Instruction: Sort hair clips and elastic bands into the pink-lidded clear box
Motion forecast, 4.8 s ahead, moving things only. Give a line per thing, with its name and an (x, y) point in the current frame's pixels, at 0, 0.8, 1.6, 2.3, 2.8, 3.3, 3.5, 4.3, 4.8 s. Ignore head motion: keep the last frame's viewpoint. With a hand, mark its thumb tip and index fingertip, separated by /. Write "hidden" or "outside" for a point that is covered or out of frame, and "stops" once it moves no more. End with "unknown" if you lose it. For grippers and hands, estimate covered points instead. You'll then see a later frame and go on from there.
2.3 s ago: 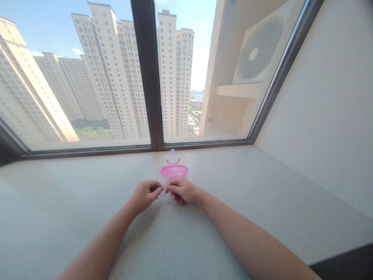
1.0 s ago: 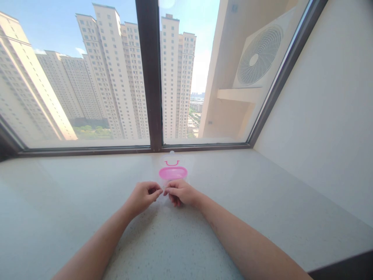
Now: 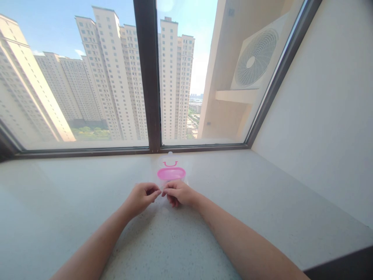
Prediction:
left hand: (161, 192)/(160, 198) (162, 191)/(160, 198) (161, 191)/(160, 198) (163, 193)/(161, 199) (164, 193)/(162, 200) (163, 194)/(160, 201) (163, 195)/(160, 203) stops

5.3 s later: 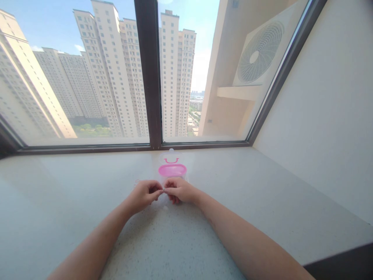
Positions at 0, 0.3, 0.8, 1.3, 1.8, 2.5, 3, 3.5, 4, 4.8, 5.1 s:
small pale pink elastic band: (164, 191) (165, 189) (163, 189) (163, 187) (181, 166) hidden hidden hidden hidden hidden hidden
left hand: (165, 191)/(163, 196) (164, 191)/(162, 196) (164, 189)/(162, 194) (164, 188)/(162, 193) (162, 184)/(163, 174) (165, 188)/(168, 174) (156, 178)/(157, 169) (141, 179)/(142, 178) (142, 186)/(143, 187) (162, 191)/(162, 194) (139, 176)/(140, 176)
right hand: (164, 192)/(165, 191) (166, 193)/(164, 190) (163, 193)/(166, 192) (162, 189)/(165, 190) (181, 167)/(182, 169) (186, 169)/(186, 170) (187, 168)/(187, 169) (175, 178)/(175, 182) (167, 190)/(167, 196) (164, 195)/(165, 199) (163, 197)/(167, 199)

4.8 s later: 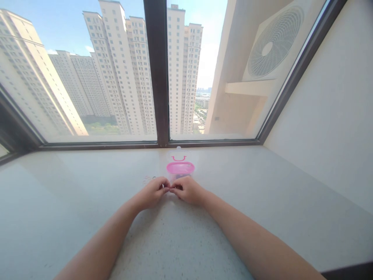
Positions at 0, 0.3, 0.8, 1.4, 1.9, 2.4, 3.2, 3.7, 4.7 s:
small pale elastic band: hidden hidden (148, 178) (151, 167) (165, 176) (171, 183) stops
left hand: (169, 187)/(169, 190) (147, 173)/(148, 172) (149, 177)/(149, 179) (152, 168)/(151, 167) (167, 177)/(165, 180) (171, 181)/(172, 184) (172, 182)/(172, 183) (170, 179)/(170, 181) (173, 185)/(173, 186)
right hand: (171, 191)/(172, 195) (171, 193)/(174, 195) (170, 193)/(175, 195) (175, 192)/(173, 193) (172, 187)/(173, 188) (171, 188)/(172, 188) (172, 186)/(171, 189) (173, 184)/(173, 187) (174, 185)/(174, 188)

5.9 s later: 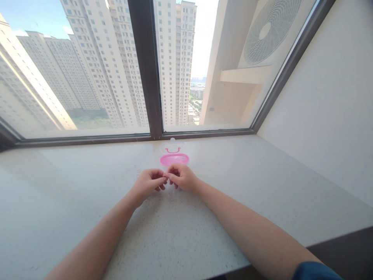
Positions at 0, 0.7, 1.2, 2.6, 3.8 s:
left hand: (169, 178)/(167, 181) (166, 179)/(165, 182) (166, 180)/(165, 183) (165, 174)/(163, 180) (163, 173)/(162, 179)
right hand: (166, 176)/(168, 177) (166, 177)/(168, 181) (167, 183)/(170, 187) (168, 178)/(169, 182) (168, 179)/(168, 182)

